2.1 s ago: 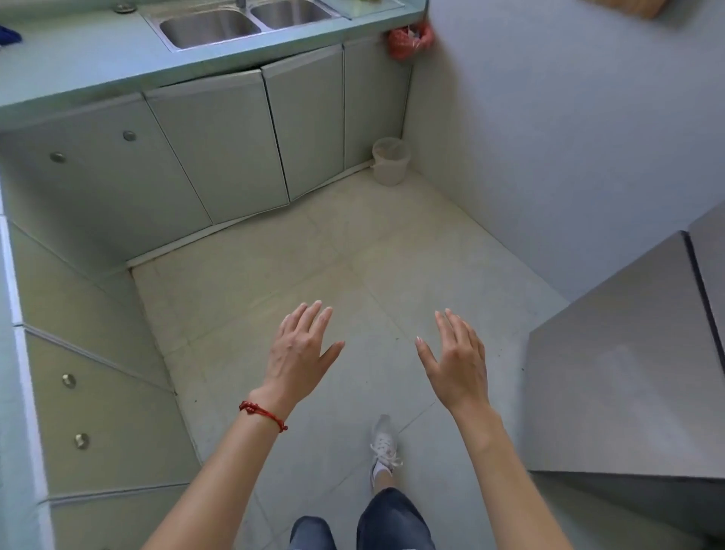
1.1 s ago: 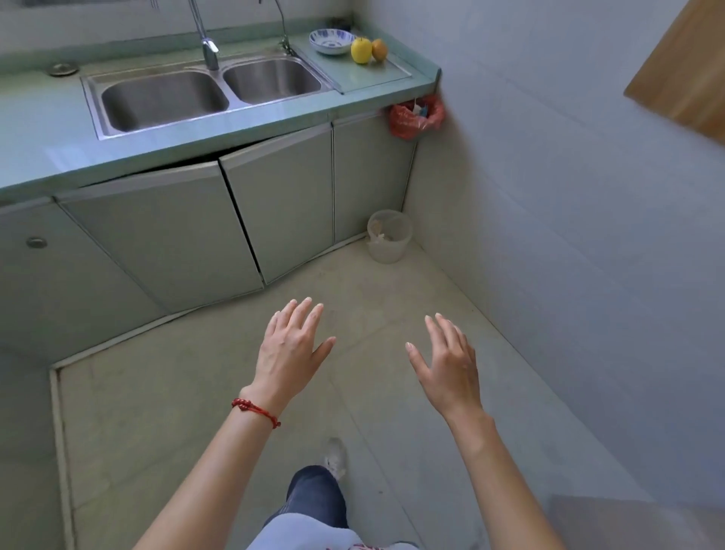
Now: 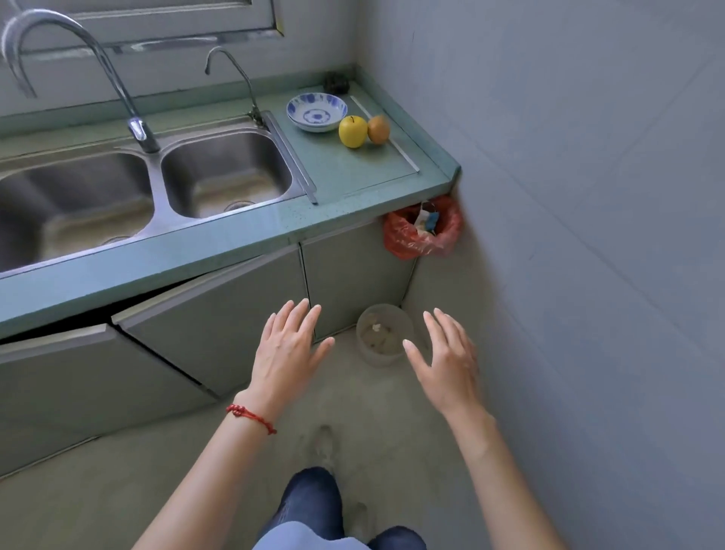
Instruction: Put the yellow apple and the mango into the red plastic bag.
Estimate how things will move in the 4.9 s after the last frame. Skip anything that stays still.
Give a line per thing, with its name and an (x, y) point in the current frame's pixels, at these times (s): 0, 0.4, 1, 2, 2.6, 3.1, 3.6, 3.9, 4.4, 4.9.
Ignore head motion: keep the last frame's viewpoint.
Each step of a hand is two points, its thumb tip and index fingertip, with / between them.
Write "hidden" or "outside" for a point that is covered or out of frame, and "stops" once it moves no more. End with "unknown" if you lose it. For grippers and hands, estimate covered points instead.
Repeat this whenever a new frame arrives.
yellow apple: (352, 132) (352, 132) (352, 132) (353, 128) (340, 126) (331, 132) (312, 148) (279, 166) (185, 227) (93, 339)
yellow-orange mango: (378, 129) (378, 129) (378, 129) (378, 129) (376, 129) (375, 128) (361, 138) (329, 148) (235, 187) (124, 262)
left hand: (330, 338)/(313, 318) (331, 222)/(319, 201) (343, 156)/(331, 141) (365, 131)/(335, 124) (346, 121)/(334, 125) (333, 126)/(326, 132) (314, 141)/(303, 148) (280, 159)/(272, 169) (189, 213)/(178, 232) (92, 322)/(85, 347)
right hand: (408, 341)/(426, 321) (387, 220)/(405, 209) (388, 158)/(401, 145) (391, 125)/(400, 126) (373, 118)/(388, 120) (367, 118)/(383, 118) (354, 129)/(363, 128) (322, 140)/(328, 136) (226, 183)/(225, 171) (115, 262)/(98, 252)

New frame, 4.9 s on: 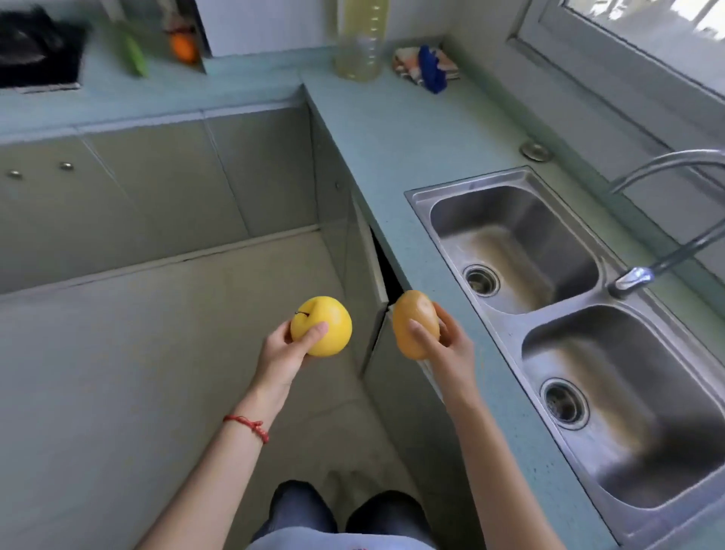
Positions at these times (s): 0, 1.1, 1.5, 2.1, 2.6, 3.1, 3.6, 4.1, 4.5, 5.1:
yellow apple: (322, 325) outside outside outside outside outside outside outside outside outside
yellow-orange mango: (416, 324) (54, 420) outside outside outside outside outside outside outside outside
left hand: (330, 326)/(322, 317) outside outside outside outside outside outside outside outside outside
right hand: (404, 324)/(422, 301) (19, 437)/(30, 397) outside outside outside outside outside outside outside outside

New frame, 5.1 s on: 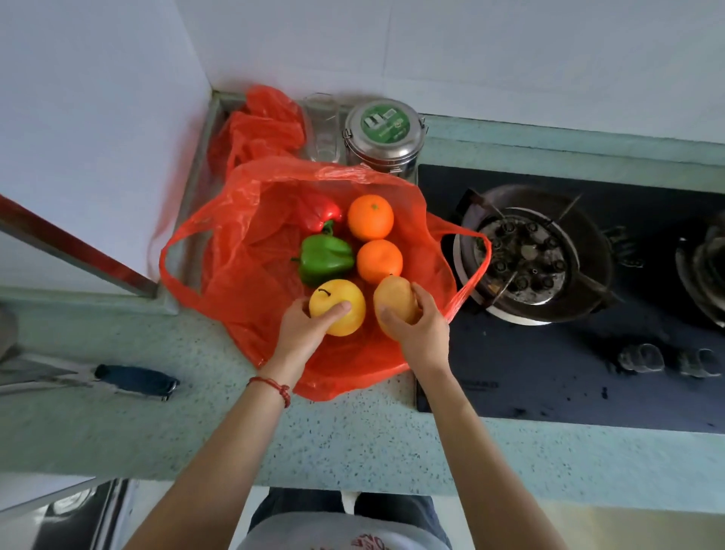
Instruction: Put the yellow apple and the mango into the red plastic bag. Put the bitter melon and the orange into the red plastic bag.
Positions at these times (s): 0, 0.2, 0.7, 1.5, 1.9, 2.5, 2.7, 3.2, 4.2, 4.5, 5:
left hand: (353, 299)/(334, 300) (355, 293)/(341, 299) (353, 290)/(338, 289) (352, 337)/(317, 294) (442, 394)/(422, 342) outside/(669, 546) outside outside outside outside outside
right hand: (381, 304)/(414, 277) (375, 303)/(413, 274) (373, 307)/(413, 276) (395, 349)/(430, 321) (491, 416)/(531, 390) outside outside outside outside outside outside

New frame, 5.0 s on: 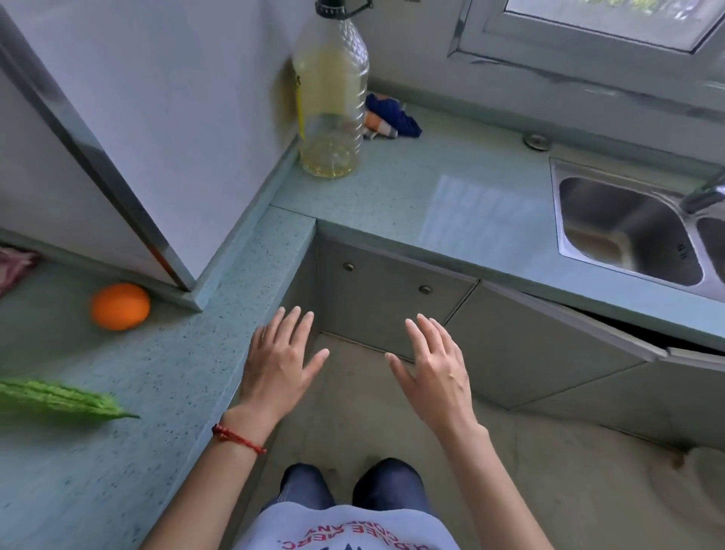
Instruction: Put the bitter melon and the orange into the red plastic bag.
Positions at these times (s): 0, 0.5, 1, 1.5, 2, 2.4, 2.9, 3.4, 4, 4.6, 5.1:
green bitter melon: (57, 399) (57, 399) (57, 399) (57, 399) (57, 399) (27, 396) (30, 438) (14, 461) outside outside outside
orange: (120, 306) (120, 306) (120, 306) (120, 306) (120, 306) (120, 306) (115, 303) (96, 317) (61, 407) outside outside
left hand: (324, 347)/(302, 324) (273, 296)/(240, 301) (182, 384)/(148, 413) (71, 419)/(24, 441) (24, 381)/(9, 412) (36, 373)/(41, 393) (23, 422)/(22, 425) (6, 444)/outside outside outside outside
right hand: (392, 350)/(411, 326) (326, 279)/(328, 251) (224, 324)/(213, 300) (132, 351)/(134, 323) (102, 326)/(108, 302) (102, 311)/(98, 283) (98, 315)/(99, 286) (77, 329)/(77, 292) (38, 409)/(36, 390) outside outside

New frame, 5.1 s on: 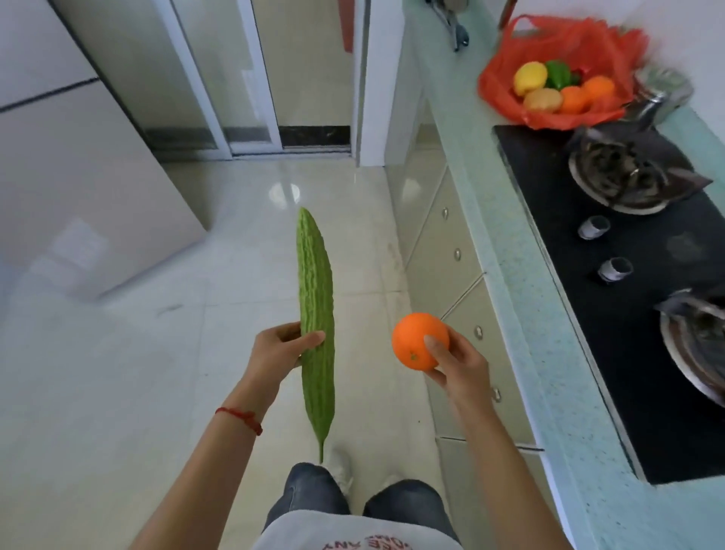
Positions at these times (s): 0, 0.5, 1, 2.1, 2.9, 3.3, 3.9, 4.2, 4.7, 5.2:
green bitter melon: (317, 327) (290, 245) (292, 148) (331, 43) (431, 38) (461, 44) (509, 62) (522, 68) (535, 72) (537, 63)
orange: (420, 341) (379, 241) (369, 145) (379, 49) (456, 60) (479, 66) (546, 73) (557, 81) (570, 82) (561, 79)
left hand: (322, 335)/(320, 327) (294, 244)/(293, 243) (296, 144)/(295, 147) (333, 35)/(331, 41) (429, 29)/(432, 37) (462, 35)/(463, 42) (515, 56)/(514, 58) (529, 61)/(523, 67) (539, 67)/(533, 72) (542, 49)/(540, 54)
right hand: (424, 338)/(434, 325) (380, 232)/(390, 226) (370, 132)/(377, 132) (381, 37)/(388, 44) (461, 47)/(469, 59) (484, 52)/(493, 66) (555, 59)/(562, 72) (566, 65)/(572, 83) (578, 63)/(587, 87) (565, 61)/(584, 82)

